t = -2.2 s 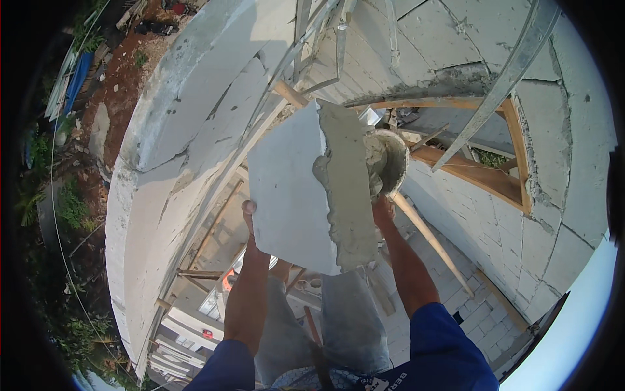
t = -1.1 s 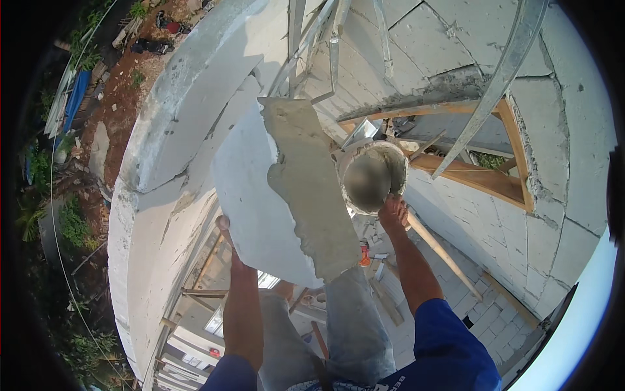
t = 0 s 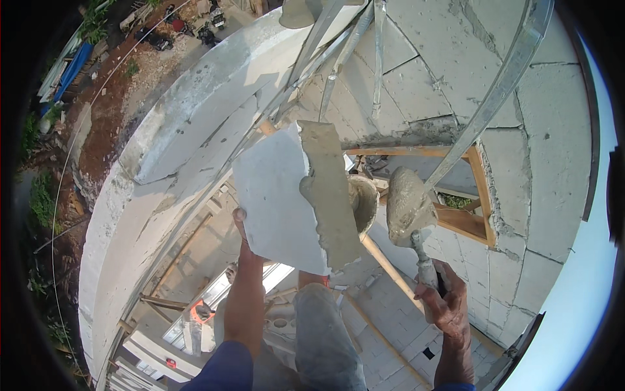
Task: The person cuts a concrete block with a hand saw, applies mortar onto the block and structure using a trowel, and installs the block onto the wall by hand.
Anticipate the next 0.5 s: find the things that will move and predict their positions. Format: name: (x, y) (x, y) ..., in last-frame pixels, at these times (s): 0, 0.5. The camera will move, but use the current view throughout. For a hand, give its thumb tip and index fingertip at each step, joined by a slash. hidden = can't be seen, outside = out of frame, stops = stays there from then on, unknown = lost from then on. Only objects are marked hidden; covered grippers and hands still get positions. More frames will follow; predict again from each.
white concrete block: (293, 198) (308, 203)
metal mortar trowel: (414, 230) (409, 209)
left hand: (239, 212)/(265, 181) (252, 211)/(275, 178)
right hand: (420, 284)/(423, 265) (397, 298)/(418, 260)

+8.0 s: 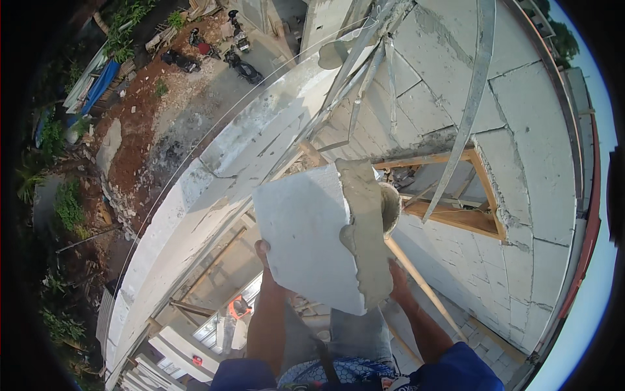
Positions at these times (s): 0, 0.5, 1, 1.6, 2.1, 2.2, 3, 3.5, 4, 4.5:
white concrete block: (320, 238) (325, 271) (112, 390) hidden hidden hidden outside (344, 16) (351, 26) (365, 23)
right hand: (373, 271)/(381, 261) (313, 381)/(341, 334) outside unknown

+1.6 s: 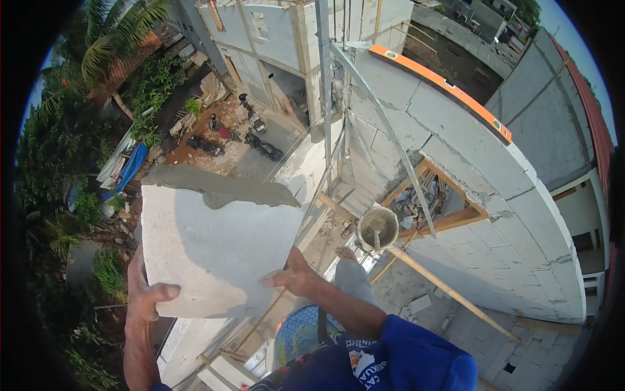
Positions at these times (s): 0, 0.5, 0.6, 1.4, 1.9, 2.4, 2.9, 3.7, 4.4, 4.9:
white concrete block: (217, 244) (227, 135) (234, 114) (307, 105) (315, 110) (320, 115) (327, 111) (329, 106) (330, 102) (331, 101)
left hand: (179, 291)/(169, 234) (212, 150)/(184, 139) (223, 124)/(195, 116) (304, 105)/(291, 96) (311, 112)/(300, 102) (317, 115)/(307, 105) (325, 109)/(314, 101) (321, 105)/(315, 94) (329, 99)/(318, 94) (332, 102)/(321, 97)
right hand: (260, 277)/(258, 230) (339, 234)/(343, 217) (373, 242)/(381, 234) (407, 294)/(413, 293) (407, 296)/(412, 294) (406, 290)/(409, 289) (406, 289)/(409, 289) (383, 267)/(388, 269) (374, 259)/(380, 258) (375, 256)/(381, 255)

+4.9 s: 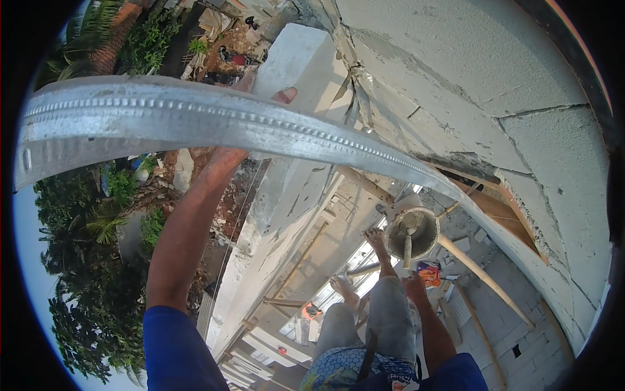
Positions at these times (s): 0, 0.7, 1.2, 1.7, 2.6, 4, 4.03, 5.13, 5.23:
white concrete block: (298, 83) (297, 83) (298, 88) (298, 89) (302, 83) (328, 57) stops
left hand: (297, 93)/(277, 73) (290, 78)/(268, 60) (302, 77)/(280, 53) (300, 80)/(271, 55) (305, 81)/(274, 51) (293, 99)/(284, 79) (293, 99)/(285, 80) (294, 100)/(282, 94) (294, 99)/(282, 94)
right hand: (401, 276)/(410, 270) (402, 272)/(410, 266) (401, 272)/(408, 267) (398, 267)/(406, 261) (402, 269)/(409, 264) (432, 281)/(436, 272) (432, 281)/(436, 272) (430, 267)/(435, 260) (430, 266)/(435, 257)

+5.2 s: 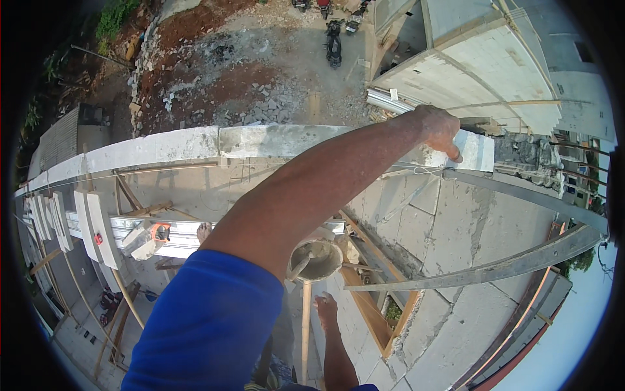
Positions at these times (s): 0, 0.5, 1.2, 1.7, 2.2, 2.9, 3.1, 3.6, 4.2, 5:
white concrete block: (456, 152) (446, 149) (437, 148) (437, 148) (446, 149) (438, 142) (438, 139) (429, 140) stops
left hand: (455, 162)/(439, 135) (472, 131)/(452, 101) (127, 269)/(124, 250) (200, 164)/(209, 98) (454, 143)/(444, 117) (436, 143)/(436, 126) (433, 142)/(431, 125) (386, 161)/(382, 100) (133, 261)/(134, 244) (154, 251)/(155, 235)
right hand: (315, 294)/(319, 291) (327, 310)/(334, 305) (320, 305)/(329, 300) (431, 234)/(424, 228) (480, 168)/(466, 179) (464, 156)/(454, 156) (461, 155)/(452, 157) (347, 283)/(356, 275) (277, 328)/(288, 326) (268, 309)/(273, 310)

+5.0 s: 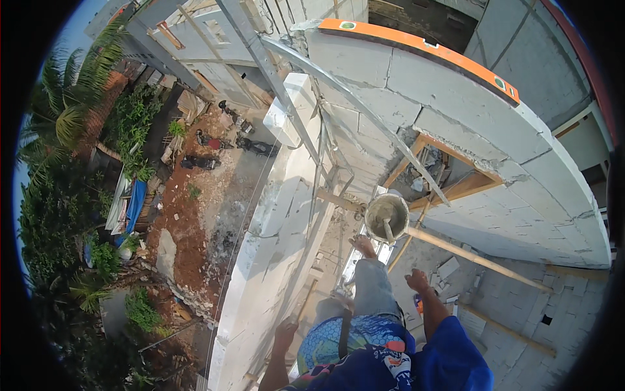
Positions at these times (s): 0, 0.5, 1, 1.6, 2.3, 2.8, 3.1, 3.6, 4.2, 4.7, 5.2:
metal mortar trowel: (387, 223) (387, 223) (385, 220) (397, 216) (383, 221) (393, 216) (370, 177) (319, 82) (318, 83) (321, 110) (361, 179)
left hand: (297, 322)/(292, 317) (332, 316)/(316, 310) (338, 316)/(318, 310) unknown
right hand: (405, 274)/(411, 271) (391, 249)/(399, 245) (385, 233)/(390, 235) (399, 227)/(401, 225) (386, 232)/(387, 234) (400, 238)/(401, 233) (385, 199)/(386, 197) (324, 104)/(329, 88) (323, 108)/(328, 91) (322, 119)/(325, 102) (359, 207)/(368, 196)

